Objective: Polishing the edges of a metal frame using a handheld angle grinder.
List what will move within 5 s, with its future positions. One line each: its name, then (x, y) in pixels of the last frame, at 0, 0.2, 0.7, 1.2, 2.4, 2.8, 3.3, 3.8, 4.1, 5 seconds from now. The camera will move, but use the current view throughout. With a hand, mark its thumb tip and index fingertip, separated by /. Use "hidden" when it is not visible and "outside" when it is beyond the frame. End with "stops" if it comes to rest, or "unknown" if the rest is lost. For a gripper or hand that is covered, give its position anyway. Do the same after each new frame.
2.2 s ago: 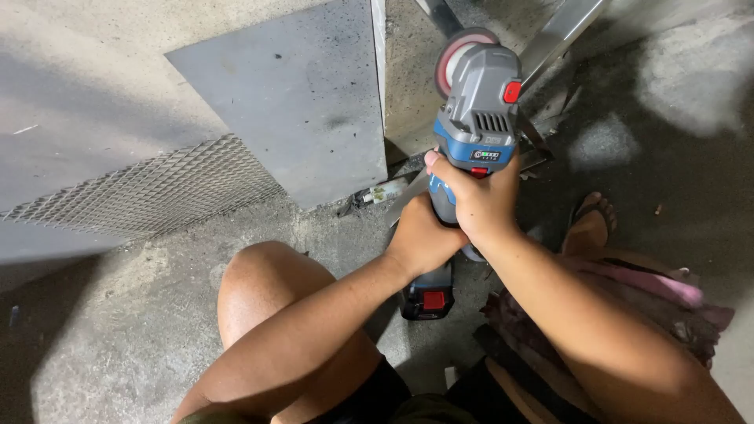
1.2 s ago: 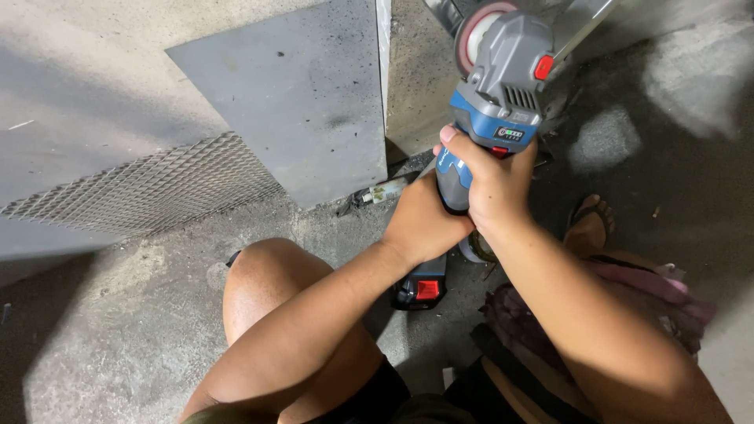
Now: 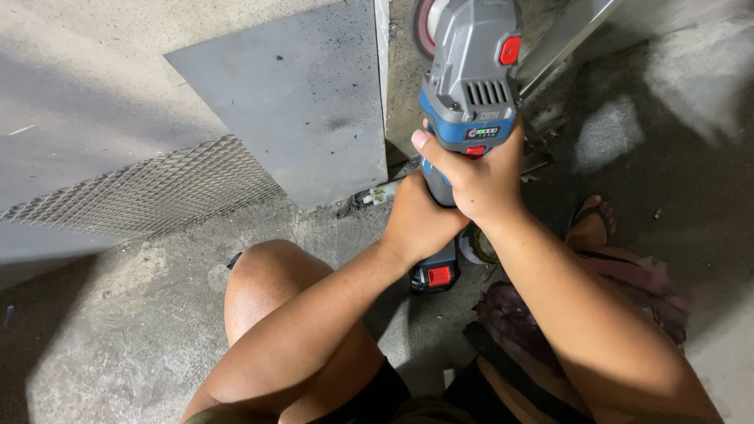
blue and gray cordless angle grinder: (462, 144) (463, 146) (470, 148) (472, 150) (448, 141) (440, 143) (444, 148) (461, 154) (470, 160) (477, 157)
left hand: (483, 205)/(458, 190) (480, 209)/(456, 191) (486, 214)/(459, 193) (483, 214)/(458, 194) (466, 208)/(453, 181) (462, 204)/(452, 176) (470, 203)/(452, 186) (487, 208)/(463, 195) (491, 218)/(466, 205) (469, 228)/(442, 176)
right hand: (410, 132)/(436, 110) (412, 134)/(435, 114) (424, 134)/(447, 124) (426, 135)/(451, 121) (409, 138)/(442, 91) (401, 139)/(436, 80) (400, 141)/(435, 91) (412, 145)/(442, 119) (425, 151)/(455, 131) (429, 140)/(456, 129)

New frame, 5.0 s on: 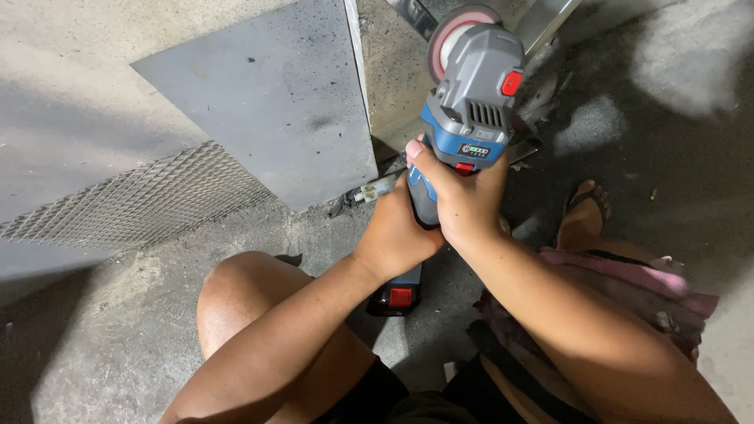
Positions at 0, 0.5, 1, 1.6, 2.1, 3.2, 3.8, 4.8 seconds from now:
blue and gray cordless angle grinder: (455, 158) (439, 152) (439, 154) (440, 156) (431, 155) (430, 155) (428, 158) (442, 156)
left hand: (451, 230)/(423, 177) (437, 216)/(411, 170) (428, 216)/(406, 168) (428, 219)/(411, 176) (427, 215)/(408, 173) (426, 215)/(405, 173) (424, 220)/(401, 175) (427, 221)/(401, 169)
right hand: (401, 144)/(428, 132) (385, 140)/(417, 118) (386, 137)/(418, 118) (393, 139)/(418, 128) (375, 142)/(403, 123) (379, 142)/(404, 129) (381, 142)/(401, 133) (402, 138)/(427, 126)

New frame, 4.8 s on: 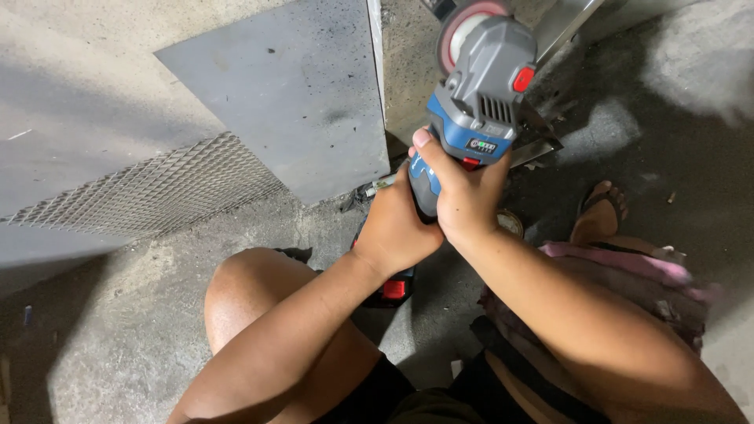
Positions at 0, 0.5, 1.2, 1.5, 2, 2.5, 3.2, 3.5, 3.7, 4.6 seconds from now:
blue and gray cordless angle grinder: (459, 152) (449, 137) (445, 138) (448, 145) (442, 141) (436, 139) (438, 146) (434, 148) (440, 151) (433, 156)
left hand: (441, 219)/(415, 164) (440, 207)/(415, 154) (441, 207)/(415, 157) (436, 213)/(412, 168) (439, 206)/(413, 162) (437, 202)/(412, 161) (436, 208)/(408, 164) (434, 208)/(408, 169) (430, 214)/(406, 170) (423, 219)/(399, 178)
right hand: (419, 133)/(445, 121) (394, 123)/(428, 99) (385, 123)/(415, 106) (395, 127)/(416, 119) (383, 130)/(414, 108) (375, 127)/(405, 107) (380, 131)/(406, 111) (377, 139)/(407, 113) (387, 136)/(416, 118) (379, 141)/(405, 125)

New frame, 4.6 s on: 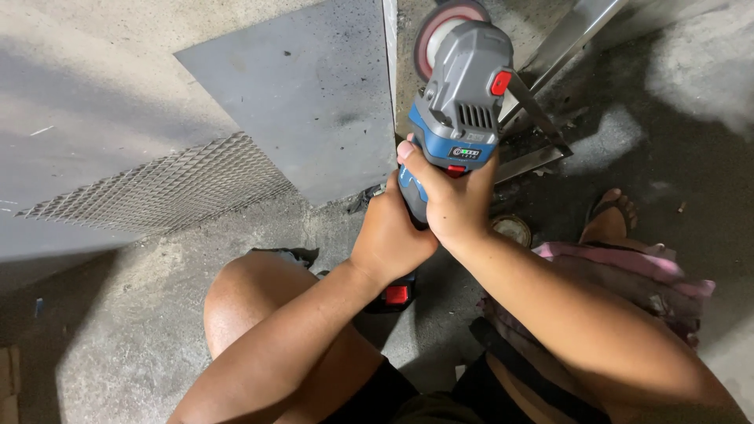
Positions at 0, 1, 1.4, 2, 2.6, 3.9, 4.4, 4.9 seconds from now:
blue and gray cordless angle grinder: (445, 159) (447, 153) (450, 151) (450, 150) (447, 148) (447, 132) (465, 136) (450, 143)
left hand: (434, 222)/(409, 180) (438, 216)/(410, 169) (438, 212)/(409, 168) (437, 209)/(406, 164) (442, 209)/(409, 164) (440, 201)/(406, 150) (447, 208)/(413, 156) (451, 202)/(422, 161)
right hand: (394, 142)/(420, 128) (392, 134)/(417, 122) (399, 135)/(423, 121) (400, 134)/(422, 123) (388, 134)/(416, 112) (381, 120)/(416, 92) (411, 119)/(441, 97) (378, 131)/(408, 116)

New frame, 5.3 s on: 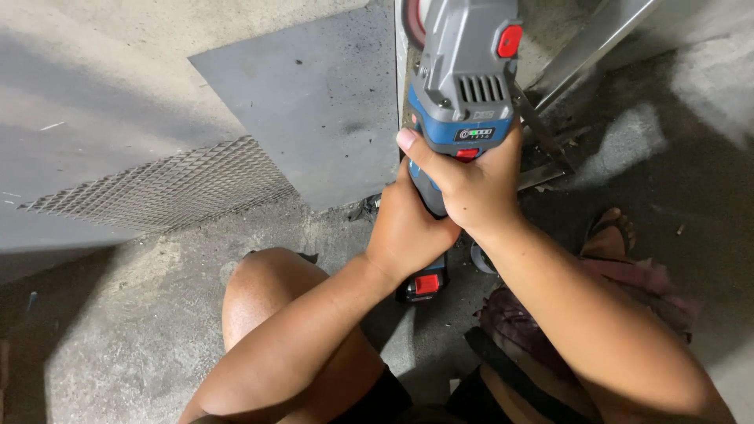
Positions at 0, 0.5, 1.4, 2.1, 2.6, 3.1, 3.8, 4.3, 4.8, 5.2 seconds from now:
blue and gray cordless angle grinder: (456, 144) (473, 158) (493, 182) (388, 221) (402, 213) (398, 212) (371, 229) (376, 234) stops
round metal tin lid: (521, 236) (521, 236) (521, 236) (530, 243) (532, 237) (530, 239) (464, 286) (475, 275) stops
left hand: (455, 202)/(429, 158) (461, 216)/(435, 172) (498, 244)/(467, 210) (427, 270)/(418, 265) (437, 269)/(437, 252) (428, 269)/(428, 257) (402, 292)/(400, 274) (408, 298)/(403, 280) stops
right hand: (393, 132)/(425, 110) (422, 142)/(444, 127) (449, 174)/(480, 150) (522, 253)/(536, 232) (533, 269)/(533, 214) (524, 268)/(534, 217) (450, 296)/(452, 273) (509, 282)/(503, 245) (526, 266)/(513, 247) (528, 276)/(538, 271)

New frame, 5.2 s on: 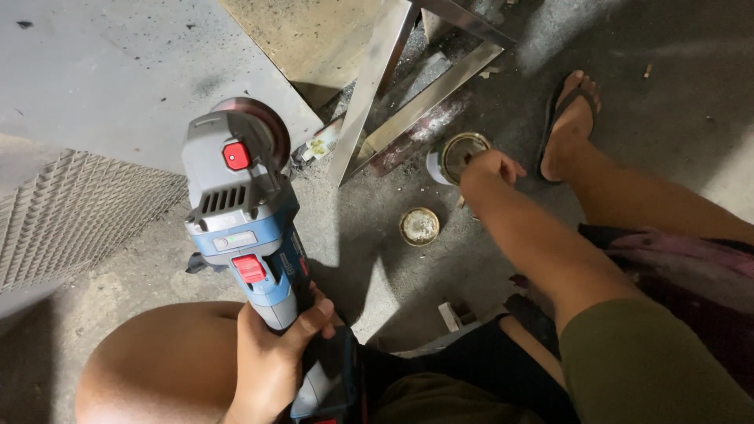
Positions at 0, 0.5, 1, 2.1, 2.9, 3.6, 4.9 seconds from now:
blue and gray cordless angle grinder: (256, 253) (264, 249) (268, 251) (284, 253) (291, 253) (294, 254) (297, 256)
small tin can of polishing paste: (459, 159) (458, 156) (462, 154) (454, 155) (456, 150) (468, 146) (461, 149)
left hand: (322, 312)/(315, 291) (326, 310)/(317, 289) (328, 313)/(321, 293) (338, 314)/(333, 284) (343, 313)/(336, 285) (345, 314)/(340, 286) (344, 317)/(338, 313)
right hand: (497, 185)/(507, 174) (492, 191)/(500, 182) (488, 182)/(473, 149) (487, 165)/(483, 169) (501, 159)/(496, 169) (483, 174)/(487, 168) (447, 240)/(422, 226)

